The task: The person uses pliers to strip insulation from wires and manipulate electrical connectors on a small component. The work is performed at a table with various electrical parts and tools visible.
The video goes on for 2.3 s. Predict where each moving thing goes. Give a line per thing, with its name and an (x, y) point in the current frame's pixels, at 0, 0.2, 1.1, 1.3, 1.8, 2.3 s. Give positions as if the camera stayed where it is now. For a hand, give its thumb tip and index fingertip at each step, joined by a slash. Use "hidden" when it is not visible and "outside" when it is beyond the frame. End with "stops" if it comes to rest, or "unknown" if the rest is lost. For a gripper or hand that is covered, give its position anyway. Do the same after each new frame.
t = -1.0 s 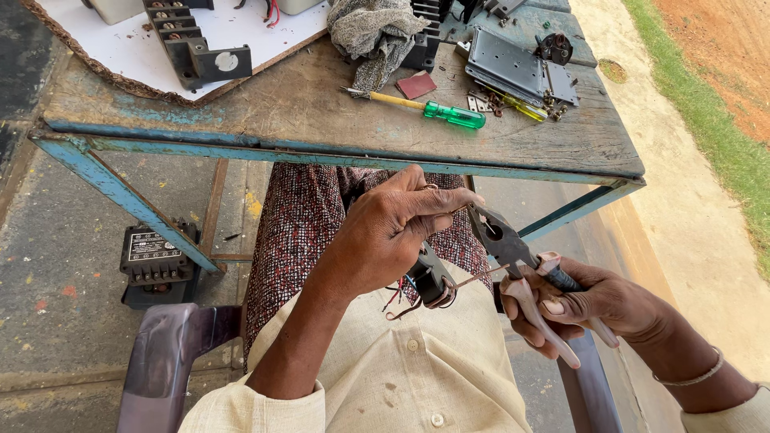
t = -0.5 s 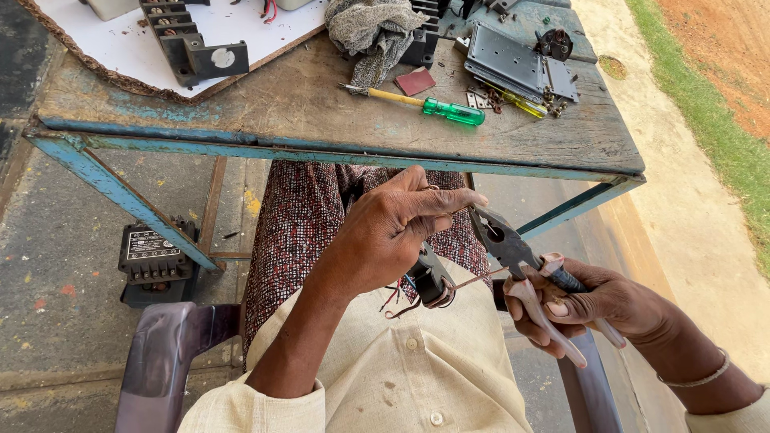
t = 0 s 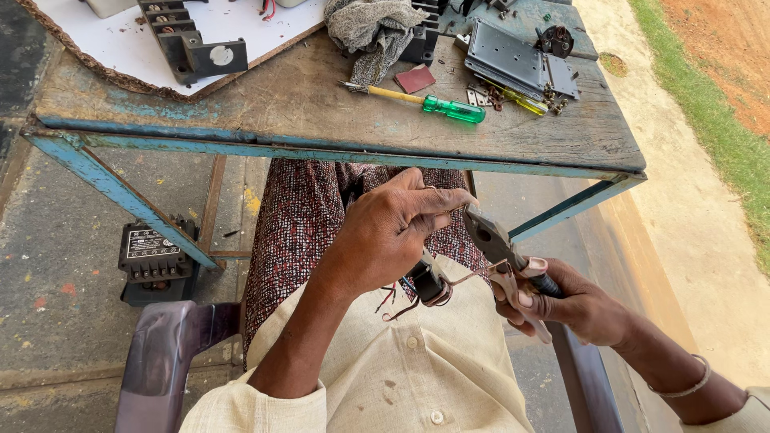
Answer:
pliers with pale pink handles: (507, 262) (501, 255) (518, 266) stops
left hand: (447, 222)/(470, 198) (447, 221)/(465, 201) (432, 223)/(461, 208) (434, 225)/(462, 211) (445, 223)/(467, 211) (440, 226)/(468, 214)
right hand: (518, 296)/(498, 299) (506, 297)/(496, 293) (541, 310)/(497, 295) (549, 301)/(504, 293) (552, 308)/(510, 300) (563, 296)/(529, 310)

